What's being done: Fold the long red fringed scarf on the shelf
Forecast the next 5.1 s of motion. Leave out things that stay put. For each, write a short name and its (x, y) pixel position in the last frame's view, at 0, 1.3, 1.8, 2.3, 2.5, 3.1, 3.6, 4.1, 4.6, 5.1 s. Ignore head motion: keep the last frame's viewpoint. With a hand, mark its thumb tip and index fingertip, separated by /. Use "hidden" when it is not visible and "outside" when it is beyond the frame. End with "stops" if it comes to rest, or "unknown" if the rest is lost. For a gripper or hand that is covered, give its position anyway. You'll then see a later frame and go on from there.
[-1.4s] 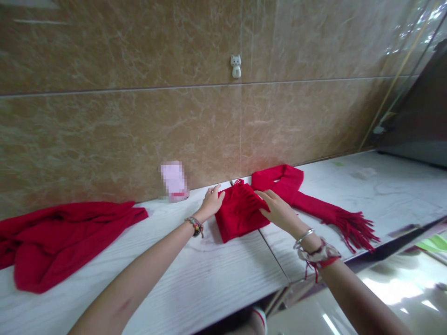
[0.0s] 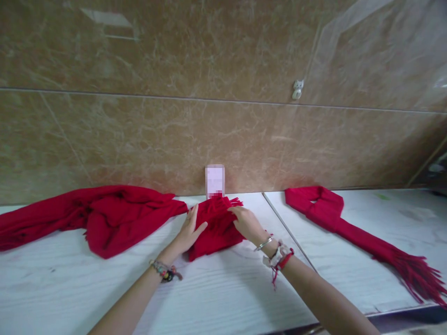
left hand: (205, 222)/(198, 206) (209, 239)/(197, 206) (205, 232)/(202, 209) (213, 241)/(216, 224) (216, 248)/(219, 235) (213, 245)/(217, 234) (206, 237)/(213, 233) (201, 236)/(210, 235) (198, 246)/(212, 247) (207, 248)/(206, 251)
right hand: (236, 219)/(225, 211) (237, 193)/(233, 190) (220, 220)/(216, 208) (235, 229)/(228, 221) (240, 234)/(233, 230) (237, 234)/(232, 232) (236, 223)/(238, 228) (233, 223)/(233, 226) (239, 227)/(237, 236) (243, 232)/(238, 241)

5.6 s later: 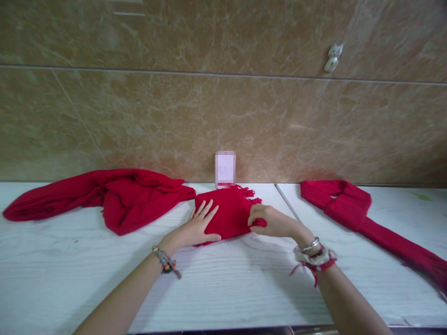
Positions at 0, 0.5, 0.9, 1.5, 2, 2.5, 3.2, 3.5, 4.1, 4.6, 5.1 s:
long red fringed scarf: (226, 213) (224, 217) (226, 215) (227, 211) (228, 209) (227, 208) (213, 218) (212, 217) (223, 229) (222, 230) (227, 231)
left hand: (218, 234)/(216, 207) (217, 228)/(208, 200) (216, 228)/(207, 201) (223, 231)/(232, 216) (217, 215)/(222, 197) (209, 210)/(213, 192) (187, 214)/(190, 197) (185, 213)/(192, 195) (162, 247)/(187, 235) (217, 236)/(213, 207) (208, 228)/(215, 204)
right hand: (253, 226)/(248, 229) (216, 208)/(214, 197) (253, 199)/(249, 192) (269, 206)/(264, 197) (263, 228)/(267, 201) (253, 228)/(256, 202) (255, 227)/(255, 205) (244, 231)/(241, 212) (292, 248)/(284, 230) (255, 225)/(249, 211) (276, 232)/(262, 230)

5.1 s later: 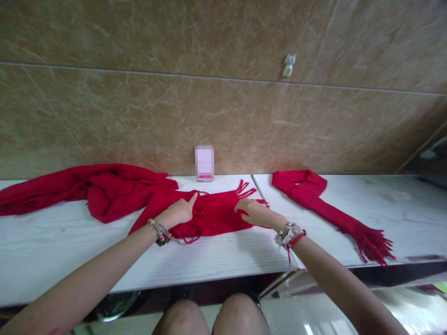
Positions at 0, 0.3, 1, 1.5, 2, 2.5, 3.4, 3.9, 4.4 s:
long red fringed scarf: (204, 214) (202, 215) (181, 205) (176, 214) (167, 220) (170, 219) (168, 222) (152, 218) (158, 221)
left hand: (187, 212)/(195, 192) (188, 218)/(196, 193) (127, 178)/(125, 167) (114, 201)/(107, 193) (69, 212)/(60, 196) (74, 206)/(67, 199) unknown
right hand: (244, 212)/(234, 211) (269, 204)/(266, 208) (228, 213)/(226, 202) (231, 210)/(228, 198) (228, 216)/(223, 205) (234, 217)/(229, 206) (232, 217)/(227, 206) (155, 229)/(151, 211) unknown

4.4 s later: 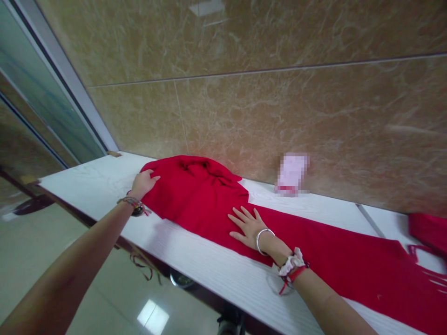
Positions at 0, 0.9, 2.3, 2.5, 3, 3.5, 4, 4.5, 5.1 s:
long red fringed scarf: (227, 219) (230, 219) (235, 223) (236, 225) (246, 228) (250, 228) (245, 225) stops
left hand: (160, 177)/(156, 174) (191, 196)/(189, 184) (229, 209)/(231, 198) (245, 213)/(247, 200) (302, 228)/(298, 214) stops

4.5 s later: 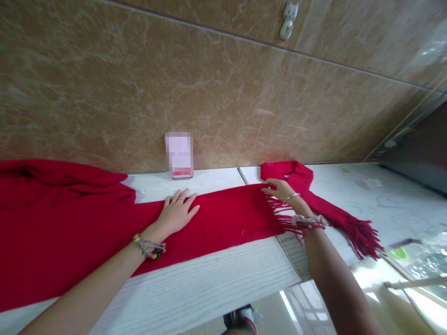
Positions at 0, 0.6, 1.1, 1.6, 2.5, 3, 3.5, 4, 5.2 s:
long red fringed scarf: (131, 237) (131, 238) (130, 238) (133, 236) (136, 229) (137, 230) (130, 236) (112, 245) (93, 251)
left hand: (196, 207)/(195, 194) (196, 206)/(195, 194) (196, 207)/(195, 194) (195, 207)/(194, 195) (195, 207)/(196, 195) (195, 207)/(197, 195) (193, 206)/(191, 194) (139, 215)/(148, 201) (82, 222)/(102, 213)
right hand: (262, 189)/(262, 188) (268, 188)/(258, 183) (265, 187)/(262, 186) (282, 188)/(277, 183) (272, 183)/(267, 183) unknown

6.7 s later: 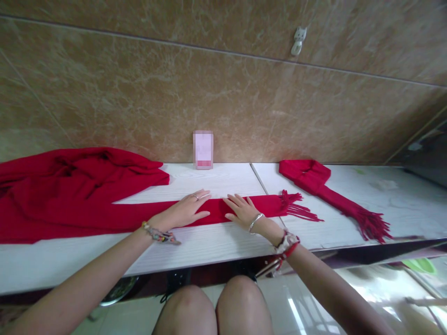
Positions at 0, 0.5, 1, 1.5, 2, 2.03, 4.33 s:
long red fringed scarf: (143, 216) (149, 215) (155, 215) stops
left hand: (207, 212)/(210, 199) (213, 219)/(215, 201) (211, 219)/(224, 211) stops
right hand: (226, 214)/(223, 199) (239, 208)/(234, 195) (261, 207)/(254, 197) (270, 205)/(265, 200) (299, 198)/(297, 197) (297, 197)/(295, 195) (293, 194)/(285, 190)

